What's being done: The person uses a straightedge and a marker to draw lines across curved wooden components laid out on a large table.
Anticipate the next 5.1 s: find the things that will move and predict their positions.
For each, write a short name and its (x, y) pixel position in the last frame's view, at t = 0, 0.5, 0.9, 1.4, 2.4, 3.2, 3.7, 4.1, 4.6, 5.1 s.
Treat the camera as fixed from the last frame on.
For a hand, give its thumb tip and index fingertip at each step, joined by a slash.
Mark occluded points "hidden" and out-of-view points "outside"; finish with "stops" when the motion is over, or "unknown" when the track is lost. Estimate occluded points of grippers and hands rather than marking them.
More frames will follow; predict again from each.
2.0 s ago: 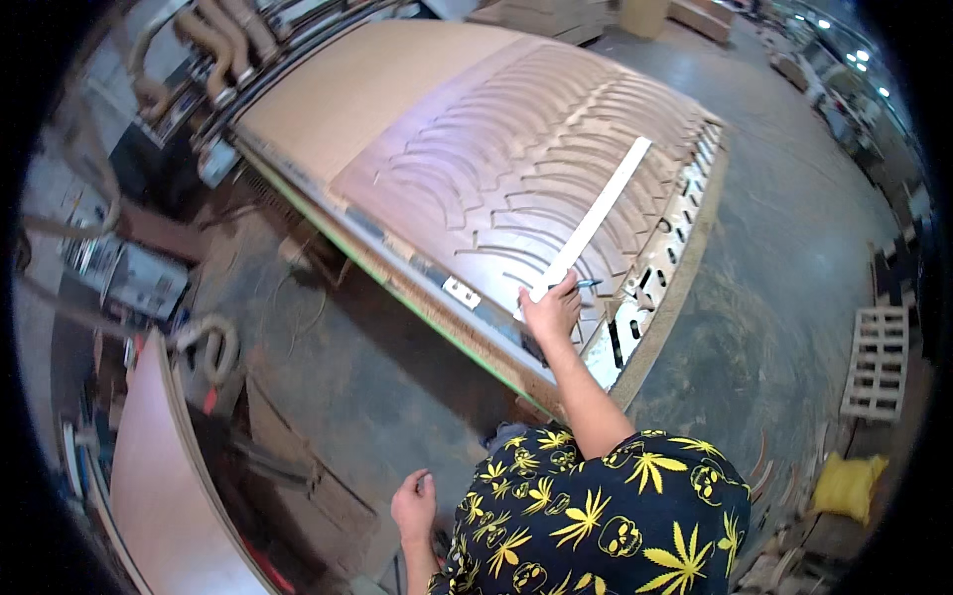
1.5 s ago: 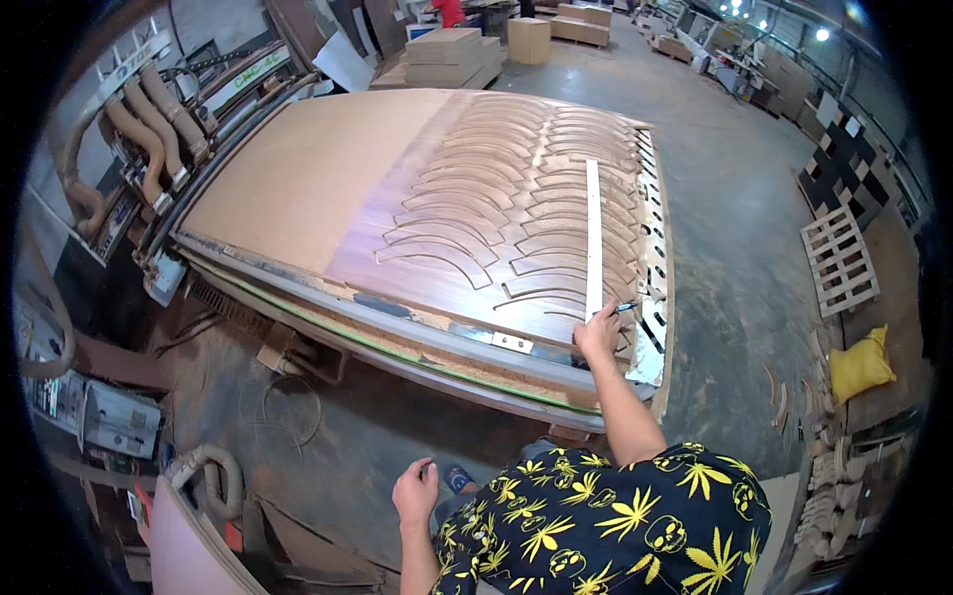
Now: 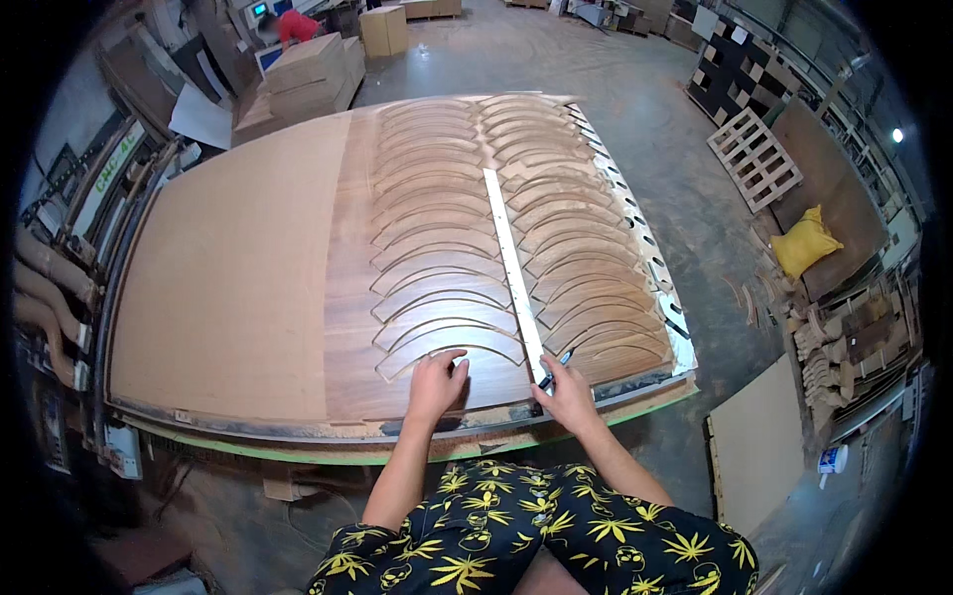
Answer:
long white straightedge: (514, 271) (491, 279) (466, 275) (457, 277) (453, 281) stops
black and blue marker: (554, 370) (537, 384) (520, 377) (502, 375) (482, 378) stops
left hand: (467, 363)/(462, 353) (479, 374)/(480, 366) (484, 370)/(487, 362) (421, 533)/(524, 549) (374, 502)/(478, 572) (402, 512)/(489, 568) (394, 510)/(468, 563) (474, 511)/(534, 512) (421, 274)/(420, 263) (424, 278)/(419, 272)
right hand: (535, 387)/(545, 357) (519, 404)/(527, 368) (503, 399)/(510, 362) (486, 396)/(492, 359) (465, 401)/(471, 362) stops

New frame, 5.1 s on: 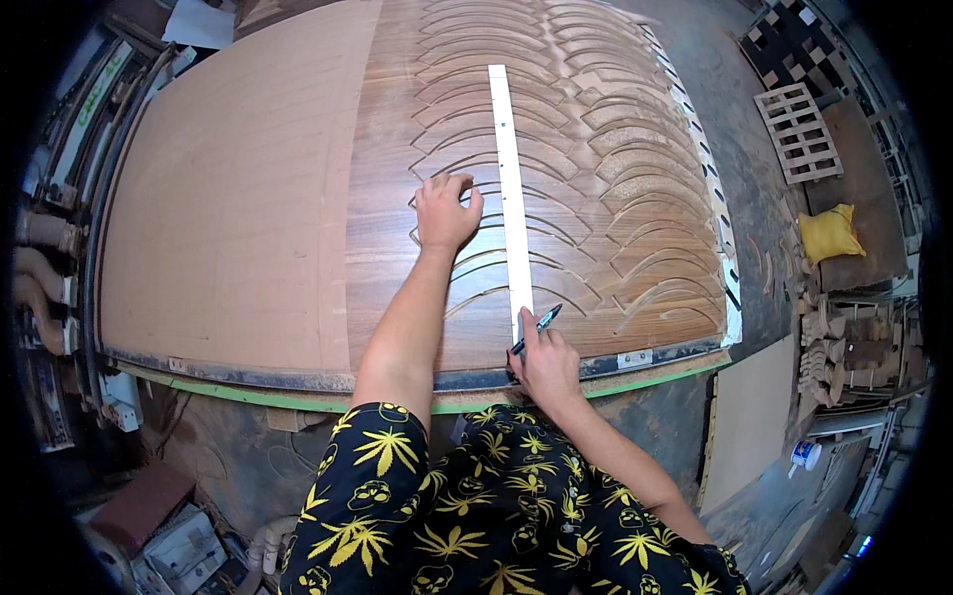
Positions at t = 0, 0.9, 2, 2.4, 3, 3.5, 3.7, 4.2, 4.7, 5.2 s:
black and blue marker: (538, 329) (548, 326) (649, 358) (711, 432) (793, 395) (798, 365) (799, 336) (781, 187) hidden hidden
left hand: (476, 192)/(469, 184) (476, 194)/(470, 186) (450, 174)/(448, 159) (706, 350)/(715, 339) (756, 339)/(759, 325) (796, 290)/(801, 284) (748, 277)/(748, 270) (693, 278)/(686, 278) (695, 105)/(692, 104) (670, 40)/(667, 38)
right hand: (515, 356)/(530, 307) (519, 354)/(546, 303) (626, 370)/(643, 344) (715, 421)/(713, 413) (796, 387)/(789, 382) (797, 360)/(795, 360) (798, 330)/(795, 331) (778, 185)/(775, 187) (752, 186)/(751, 191) (676, 49)/(674, 49)

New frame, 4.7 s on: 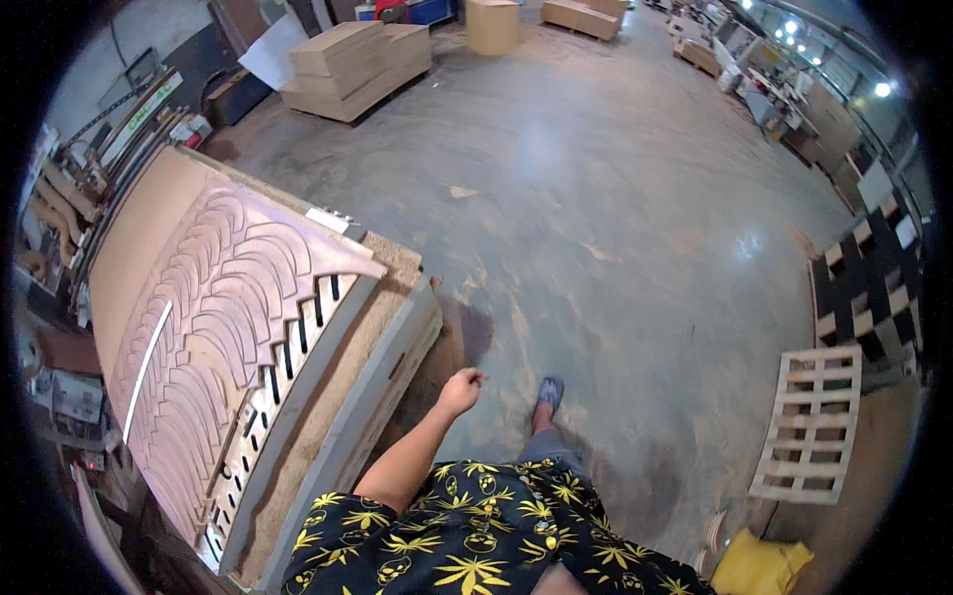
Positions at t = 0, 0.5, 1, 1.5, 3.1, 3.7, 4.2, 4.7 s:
long white straightedge: (143, 369) (143, 369) (143, 369) (143, 369) (164, 331) (199, 260) stops
black and blue marker: hidden hidden hidden hidden hidden (274, 163) (240, 167) (236, 203)
left hand: (475, 383)/(483, 378) (491, 264)/(498, 258) (414, 141)/(413, 143) (298, 175)/(296, 182) (204, 288)/(209, 303) (250, 224)/(251, 238) (258, 217)/(235, 242) (258, 213)/(233, 243)
right hand: (590, 510)/(589, 513) (616, 261)/(617, 259) (542, 202)/(543, 203) (444, 143)/(451, 145) (320, 146)/(322, 144) (275, 165)/(272, 169) (238, 174)/(231, 178) (246, 198)/(232, 210)

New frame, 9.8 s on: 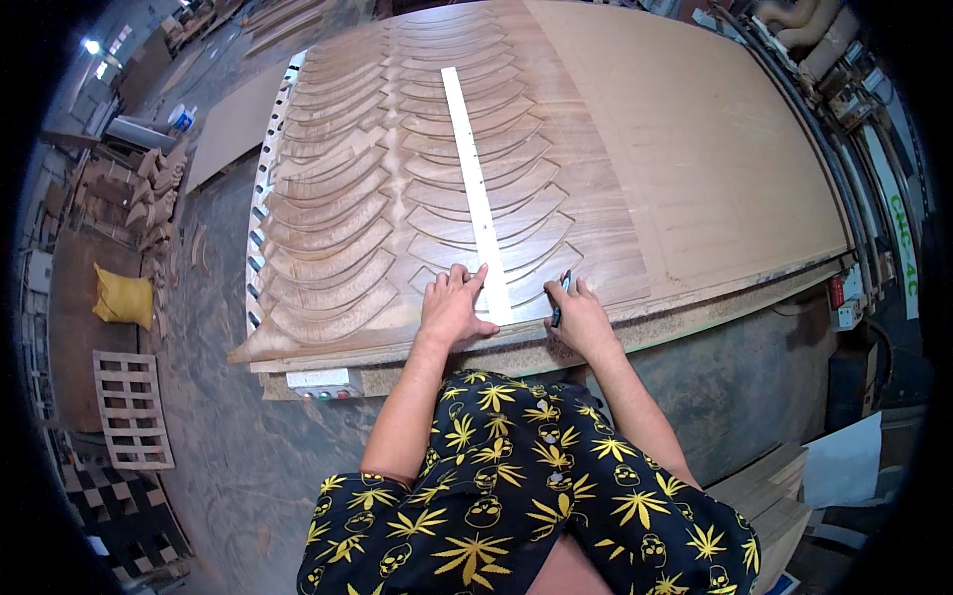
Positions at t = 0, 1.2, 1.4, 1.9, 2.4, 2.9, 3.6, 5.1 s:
long white straightedge: (476, 192) (475, 191) (477, 191) (476, 191) (476, 191) (475, 190) (467, 161) (444, 45)
black and blue marker: (560, 299) (560, 298) (561, 299) (561, 298) (561, 296) (561, 298) (563, 300) (574, 316)
left hand: (491, 331)/(484, 266) (492, 331)/(485, 266) (492, 331)/(485, 267) (493, 331)/(485, 267) (494, 331)/(485, 266) (493, 330)/(485, 266) (474, 285)/(467, 227) (451, 107)/(453, 83)
right hand: (552, 321)/(551, 283) (552, 321)/(552, 284) (554, 322)/(551, 285) (553, 323)/(552, 285) (553, 321)/(552, 285) (551, 321)/(552, 285) (553, 322)/(554, 286) (558, 324)/(565, 300)

